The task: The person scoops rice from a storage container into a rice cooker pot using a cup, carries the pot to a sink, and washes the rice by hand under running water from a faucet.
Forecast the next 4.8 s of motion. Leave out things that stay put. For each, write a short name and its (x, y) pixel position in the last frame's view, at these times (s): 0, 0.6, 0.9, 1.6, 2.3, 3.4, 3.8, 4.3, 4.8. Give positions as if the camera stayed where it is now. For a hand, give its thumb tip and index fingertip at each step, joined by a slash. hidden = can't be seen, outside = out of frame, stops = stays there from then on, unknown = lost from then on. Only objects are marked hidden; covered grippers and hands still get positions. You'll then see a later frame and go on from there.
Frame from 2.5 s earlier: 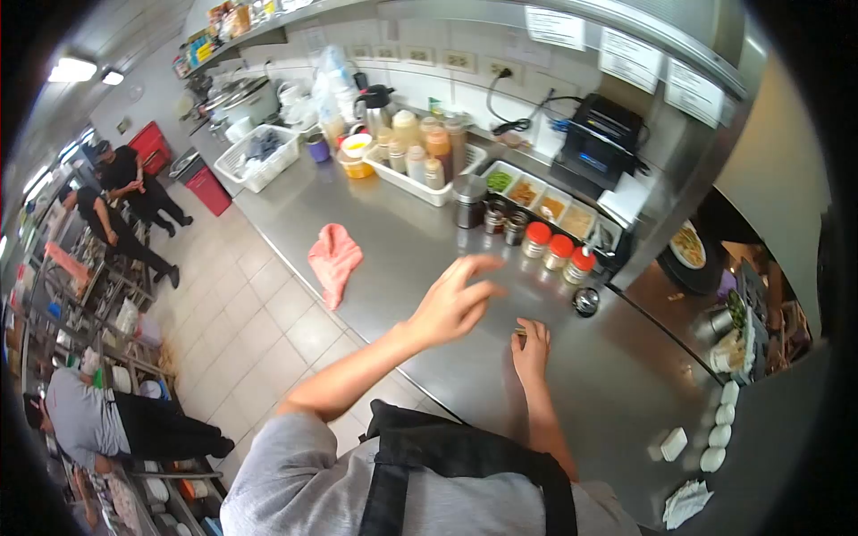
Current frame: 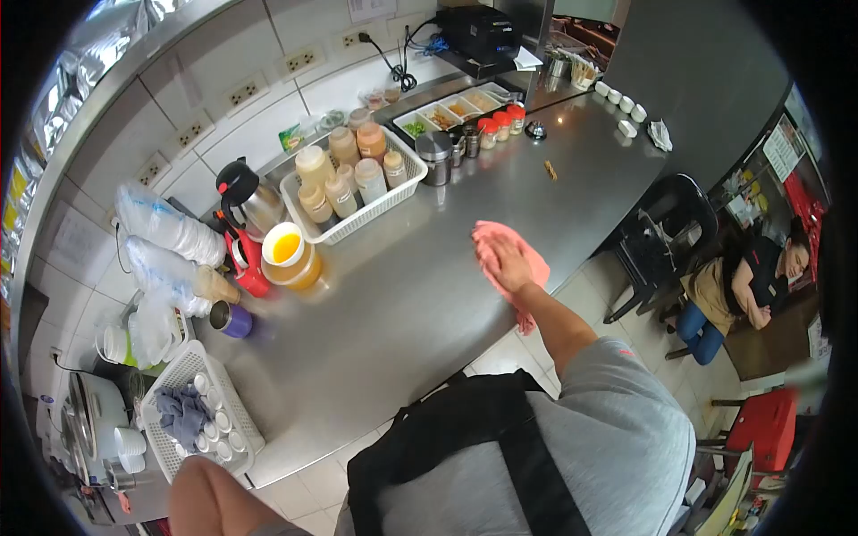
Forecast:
pink cleaning cloth: (516, 264) (447, 270) (429, 289) (429, 289) (326, 352) (314, 387) (357, 319) (377, 299) (426, 262)
white square plate of meat and greens: hidden hidden outside outside outside (427, 274) (490, 254) (498, 250) (496, 240)
left hand: outside outside outside outside (197, 486)/(198, 482) (338, 411)/(340, 391) (353, 312)/(346, 307) (358, 303)/(350, 288) (457, 265)/(455, 261)
right hand: (489, 261)/(489, 239) (424, 264)/(425, 239) (336, 408)/(318, 398) (287, 454)/(287, 454) (311, 360)/(309, 346) (492, 252)/(496, 248) (532, 262)/(528, 263) (531, 255)/(526, 260) (515, 229)/(506, 232)

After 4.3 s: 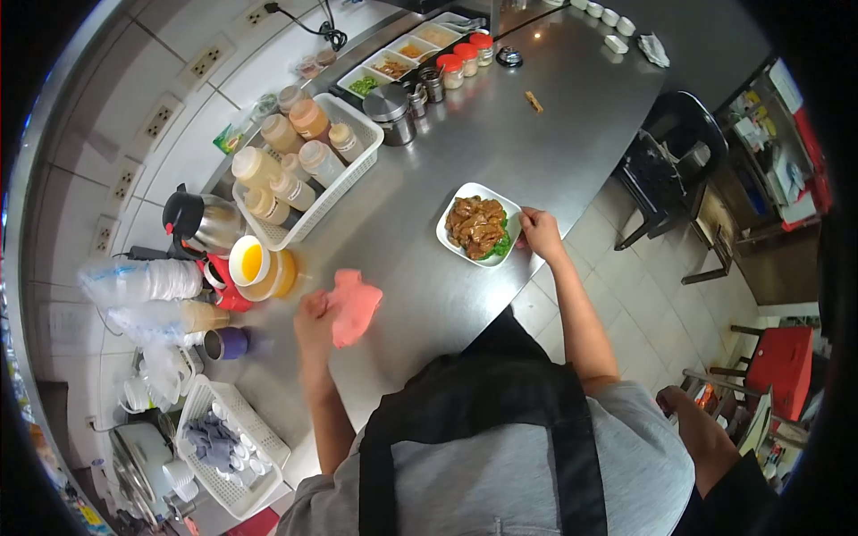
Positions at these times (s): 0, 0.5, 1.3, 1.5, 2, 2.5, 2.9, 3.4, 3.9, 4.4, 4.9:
pink cleaning cloth: (351, 307) (394, 258) (402, 264) (401, 269) (405, 269) (408, 276) (428, 293) (420, 284) (427, 268) (458, 235) (458, 235)
white square plate of meat and greens: (479, 225) (476, 208) (468, 218) (468, 218) (468, 218) (468, 218) (468, 218) (468, 218) (476, 200) (498, 147) (497, 144)
small squeeze bottle of tan sauce: (346, 142) (346, 142) (339, 140) (343, 138) (487, 143) (417, 135) (341, 144) stops
wooden clothespin: (534, 102) (534, 102) (534, 102) (534, 102) (534, 102) (534, 102) (534, 102) (534, 102) (534, 102) (526, 97) (537, 83)
left hand: (335, 310)/(323, 294) (436, 243)/(434, 238) (432, 273)/(416, 258) (433, 275)/(416, 261) (432, 272)/(413, 260) (435, 275)/(416, 264) (454, 288)/(432, 278) (446, 279)/(425, 268) (450, 262)/(427, 251) (523, 189)/(501, 190) (521, 174)/(501, 179)
right hand: (523, 215)/(517, 220) (499, 186)/(490, 189) (345, 151)/(343, 119) (348, 152)/(341, 124) (496, 161)/(480, 171) (439, 146)/(408, 123) (348, 147)/(348, 131) (499, 182)/(503, 196) (501, 172)/(501, 182) (541, 99)/(531, 88) (527, 34)/(524, 35)

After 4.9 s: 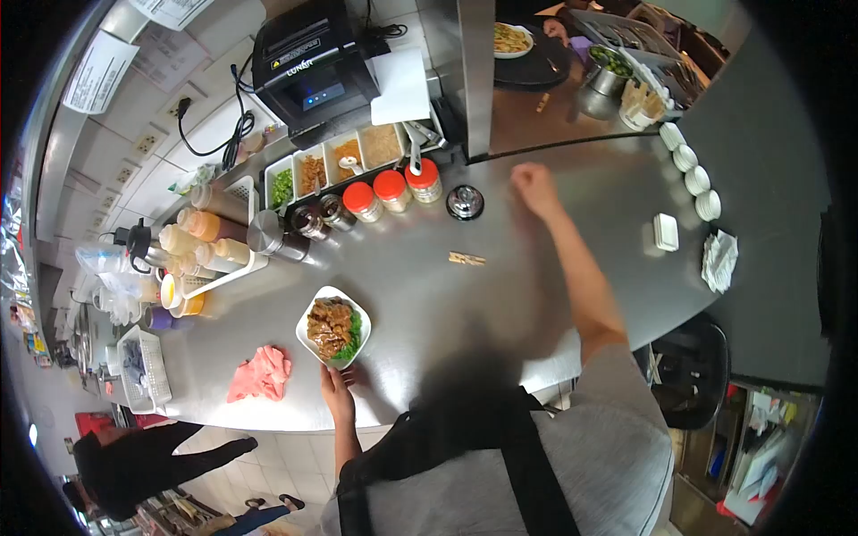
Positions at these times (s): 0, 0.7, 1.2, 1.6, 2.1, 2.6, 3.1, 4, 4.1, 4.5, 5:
white square plate of meat and greens: (332, 327) (333, 316) (387, 334) (421, 333) (518, 263) (538, 142) (530, 101) stops
wooden clothespin: (466, 259) (466, 259) (466, 259) (466, 259) (466, 259) (466, 259) (466, 259) (458, 300) (443, 317) (426, 326) (448, 294)
wooden clothespin: hidden (540, 144) (413, 297) (441, 289) (558, 232) (572, 121) (564, 88) hidden hidden hidden hidden
white paper order ticket: (172, 8) (172, 8) (172, 8) (172, 8) (172, 8) (172, 8) (172, 8) (414, 326) (414, 330) (404, 332) (407, 327)
left hand: (332, 368)/(326, 355) (336, 352)/(339, 341) (381, 373)/(382, 353) (405, 369)/(409, 347) (491, 297)/(492, 270) (336, 221)/(280, 183) (132, 74)/(153, 70) (409, 341)/(410, 329) (410, 350)/(409, 337) stops
right hand: (511, 177)/(513, 174) (542, 152)/(545, 151) (432, 277)/(424, 271) (441, 287)/(448, 272) (557, 294)/(547, 278) (562, 162)/(560, 162) (542, 135)/(541, 138) (461, 303)/(458, 299) (444, 326)/(443, 320) (426, 336)/(427, 330) (447, 304)/(451, 302)

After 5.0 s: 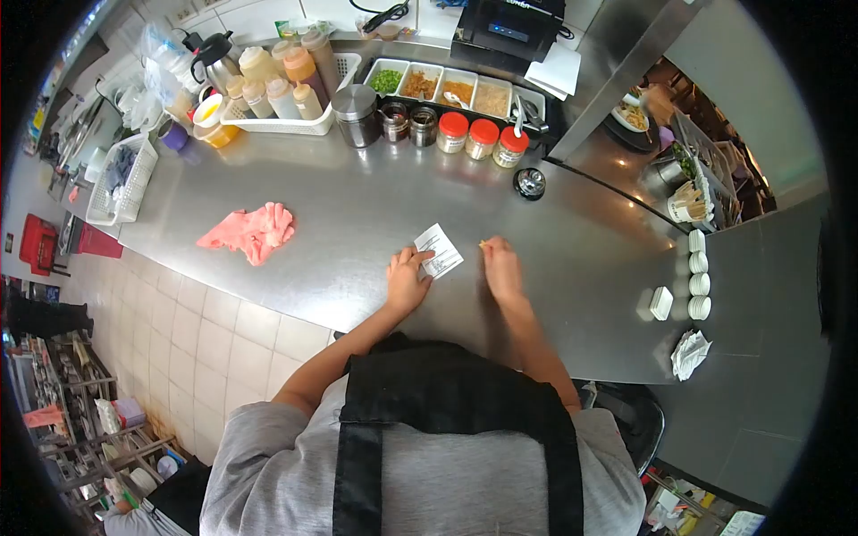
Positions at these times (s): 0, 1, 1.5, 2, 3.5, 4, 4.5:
pink cleaning cloth: (252, 232) (252, 232) (251, 232) (252, 234) (320, 234) stops
wooden clothespin: (483, 245) (499, 273) stops
white paper order ticket: (437, 251) (656, 128) (743, 227) (700, 306) hidden hidden hidden
left hand: (428, 279)/(431, 255) (326, 218)/(320, 193) (297, 230)/(280, 213) (291, 235)/(281, 218) (235, 284)/(220, 267) (256, 459)/(257, 460) (173, 376)/(174, 372)
right hand: (485, 248)/(489, 248) (681, 157)/(677, 128) (748, 251)/(755, 239) (700, 307)/(709, 313) (368, 238)/(358, 222) (190, 366)/(186, 356) (143, 319)/(145, 312)

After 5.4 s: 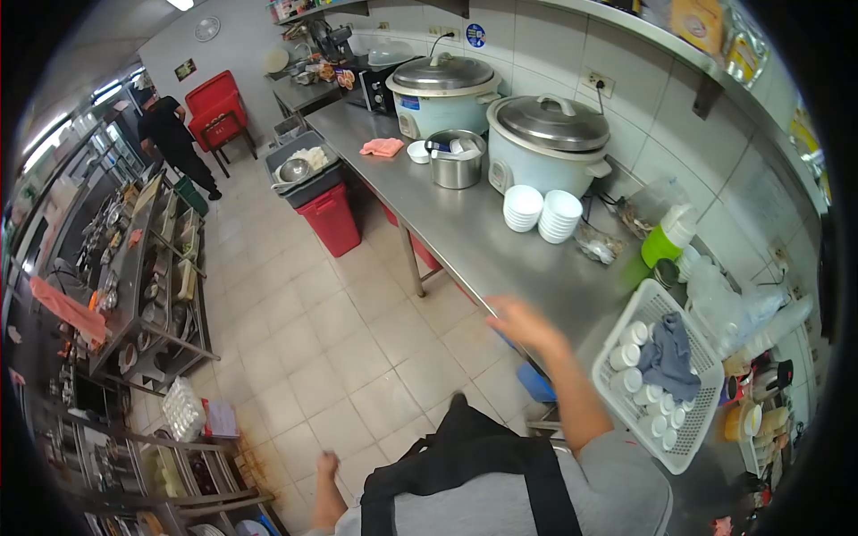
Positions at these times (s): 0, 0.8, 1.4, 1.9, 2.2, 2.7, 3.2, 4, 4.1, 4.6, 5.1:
large steel rice cooker lid: (442, 74) (442, 74) (442, 74) (442, 74) (435, 70) (509, 81) (537, 104) (471, 84) stops
large metal rice cooker inner pot: hidden hidden hidden hidden (417, 93) (417, 93) (437, 81) (436, 71) (431, 58) (390, 68) (371, 179)
steel measuring cup: hidden hidden hidden hidden hidden (415, 91) (415, 91) (414, 79) (406, 66) (359, 76) (324, 191)
left hand: (334, 453)/(334, 455) (311, 375)/(311, 374) (313, 203)/(316, 200) (300, 255)/(302, 255) (309, 217)/(310, 217) (354, 96)/(360, 98) (396, 79)/(392, 71) (393, 64)/(396, 63) (387, 52)/(391, 51) (344, 55)/(350, 50) (306, 139)/(317, 122)
right hand: (491, 321)/(493, 301) (560, 101)/(567, 96) (558, 105)/(560, 96) (432, 56)/(451, 54) (435, 51)/(444, 47) (517, 59)/(530, 54) (550, 86)/(560, 85) (469, 66)/(484, 71) (459, 50)/(470, 57) (414, 59)/(419, 68) (358, 262)/(359, 273)

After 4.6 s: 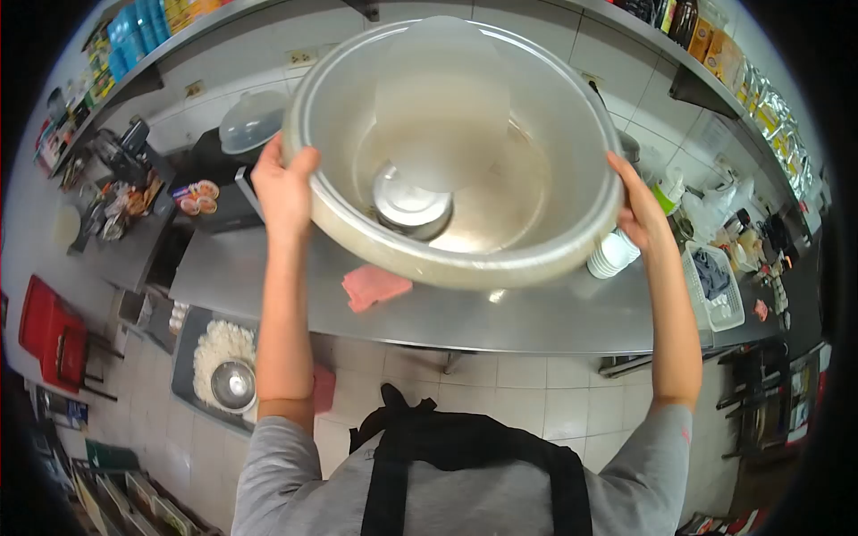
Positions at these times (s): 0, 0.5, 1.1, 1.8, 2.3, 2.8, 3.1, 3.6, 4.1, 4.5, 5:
large metal rice cooker inner pot: (453, 153) (600, 373) (592, 466) (598, 412) (591, 412) (582, 418) (606, 417) stops
steel measuring cup: (412, 198) (571, 437) (578, 500) (574, 433) (567, 431) (559, 437) (569, 432) (589, 443) (614, 455) (653, 427) (569, 366)
blue plastic rice storage bin: hidden hidden (554, 336) (554, 336) (554, 336) (569, 337) (574, 359) (576, 383) (592, 373) stops
blue plastic bin lid with label: hidden hidden hidden hidden hidden hidden (588, 343) (577, 375) (585, 383) (575, 427) (485, 454)
left hand: (312, 151)/(305, 131) (537, 429)/(509, 385) (547, 458)/(538, 435) (549, 321)/(550, 321) (556, 309)/(555, 311) (558, 331)/(555, 335) (557, 363)/(555, 367) (540, 405)/(532, 396) (560, 367)/(544, 380) (540, 431)/(533, 446) (455, 479)/(451, 483)
right hand: (612, 159)/(601, 169) (664, 429)/(662, 431) (607, 519)/(607, 520) (580, 454)/(581, 456) (571, 449)/(571, 450) (564, 458)/(562, 460) (573, 440)/(592, 439) (575, 437)/(588, 439) (629, 461)/(619, 458) (664, 436)/(657, 428) (558, 374)/(573, 360)

